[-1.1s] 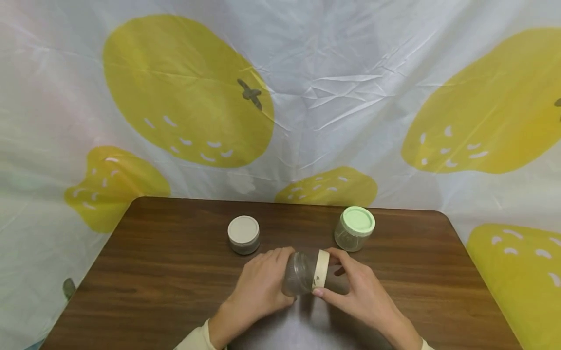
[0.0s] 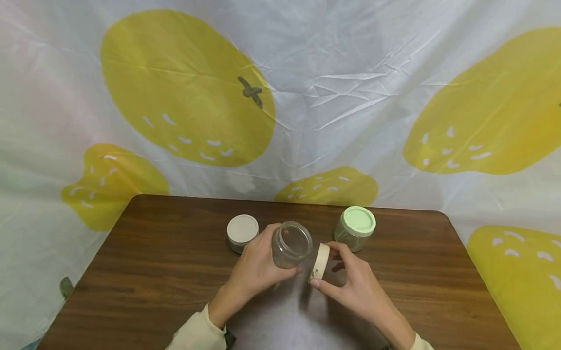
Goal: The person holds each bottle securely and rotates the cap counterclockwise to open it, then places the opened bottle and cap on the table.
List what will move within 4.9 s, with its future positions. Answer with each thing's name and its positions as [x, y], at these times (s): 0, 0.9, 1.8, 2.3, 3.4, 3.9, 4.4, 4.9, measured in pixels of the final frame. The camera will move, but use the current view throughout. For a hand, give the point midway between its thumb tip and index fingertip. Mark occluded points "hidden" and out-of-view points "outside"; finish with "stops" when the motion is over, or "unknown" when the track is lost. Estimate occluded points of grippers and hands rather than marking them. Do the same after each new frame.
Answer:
clear plastic jar: [288, 247] [287, 232] [289, 229] [289, 226] [287, 228] [285, 229] stops
beige screw lid: [320, 263] [318, 252] [311, 241] [311, 240] [309, 239] [310, 241] [311, 246] [311, 248]
left hand: [296, 244] [294, 230] [295, 225] [295, 222] [293, 221] [291, 222] [292, 228] [291, 229]
right hand: [318, 258] [318, 249] [313, 239] [312, 238] [311, 238] [315, 239] [315, 245] [316, 248]

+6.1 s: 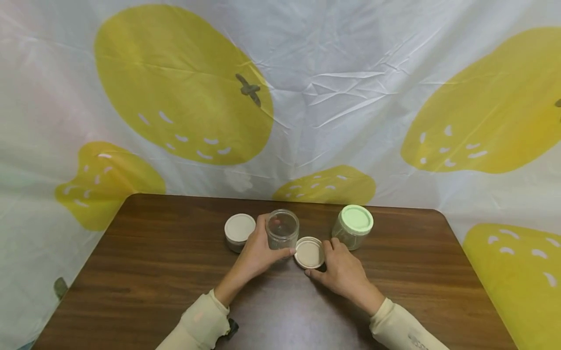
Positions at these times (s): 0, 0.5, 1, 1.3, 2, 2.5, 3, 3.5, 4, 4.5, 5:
light green screw lid: [356, 219] [356, 219] [356, 219] [356, 219] [356, 219] [356, 219] [357, 218] [357, 219] [358, 219] [362, 219] [356, 236]
left hand: [288, 229] [288, 223] [288, 206] [310, 208] [337, 214] [335, 213] [339, 218] [347, 222] [348, 224] [353, 223] [350, 235]
right hand: [316, 254] [316, 254] [322, 250] [332, 249] [363, 220] [360, 215] [355, 215] [355, 214] [354, 215] [359, 215] [351, 231]

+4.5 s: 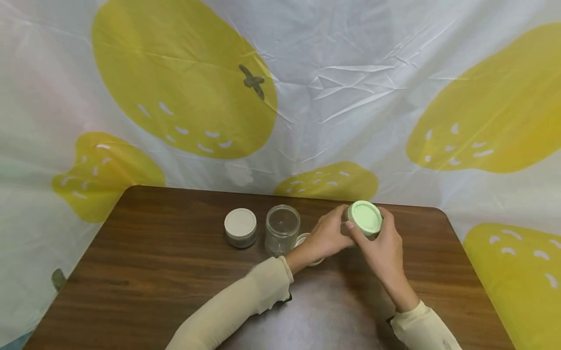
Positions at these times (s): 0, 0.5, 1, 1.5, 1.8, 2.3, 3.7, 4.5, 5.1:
clear plastic jar: [354, 227] [345, 240] [325, 257] [304, 277] stops
light green screw lid: [365, 217] [358, 234] [340, 250] [319, 270] [315, 273] [314, 274] [313, 266] [316, 268] [318, 269]
left hand: [355, 220] [352, 233] [334, 248] [315, 268] [310, 273] stops
right hand: [361, 213] [353, 228] [335, 244] [315, 263] [311, 266] [310, 265] [310, 258] [311, 259] [313, 263]

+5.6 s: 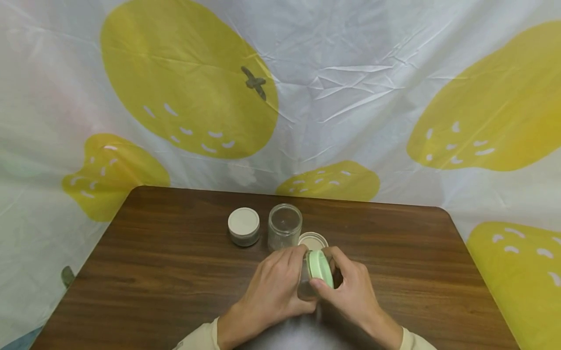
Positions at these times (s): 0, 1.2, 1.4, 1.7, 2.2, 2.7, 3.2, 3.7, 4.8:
right hand: [314, 263] [318, 266] [319, 259] [328, 264] [325, 269] [325, 269] [318, 267] [316, 265] [325, 264]

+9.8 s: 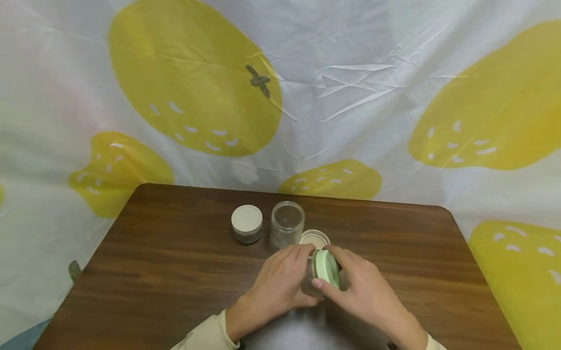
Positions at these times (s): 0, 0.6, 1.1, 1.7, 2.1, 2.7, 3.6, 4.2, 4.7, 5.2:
clear plastic jar: [309, 273] [312, 273] [314, 271] [317, 275] [325, 269] [333, 255] [350, 240] [358, 234] stops
light green screw lid: [327, 271] [331, 271] [335, 269] [342, 272] [351, 264] [363, 255] [384, 250] [382, 243] stops
left hand: [318, 267] [319, 265] [321, 265] [325, 272] [329, 265] [339, 251] [354, 235] [361, 229] stops
right hand: [319, 259] [323, 261] [328, 260] [333, 263] [342, 256] [355, 248] [379, 243] [377, 238] stops

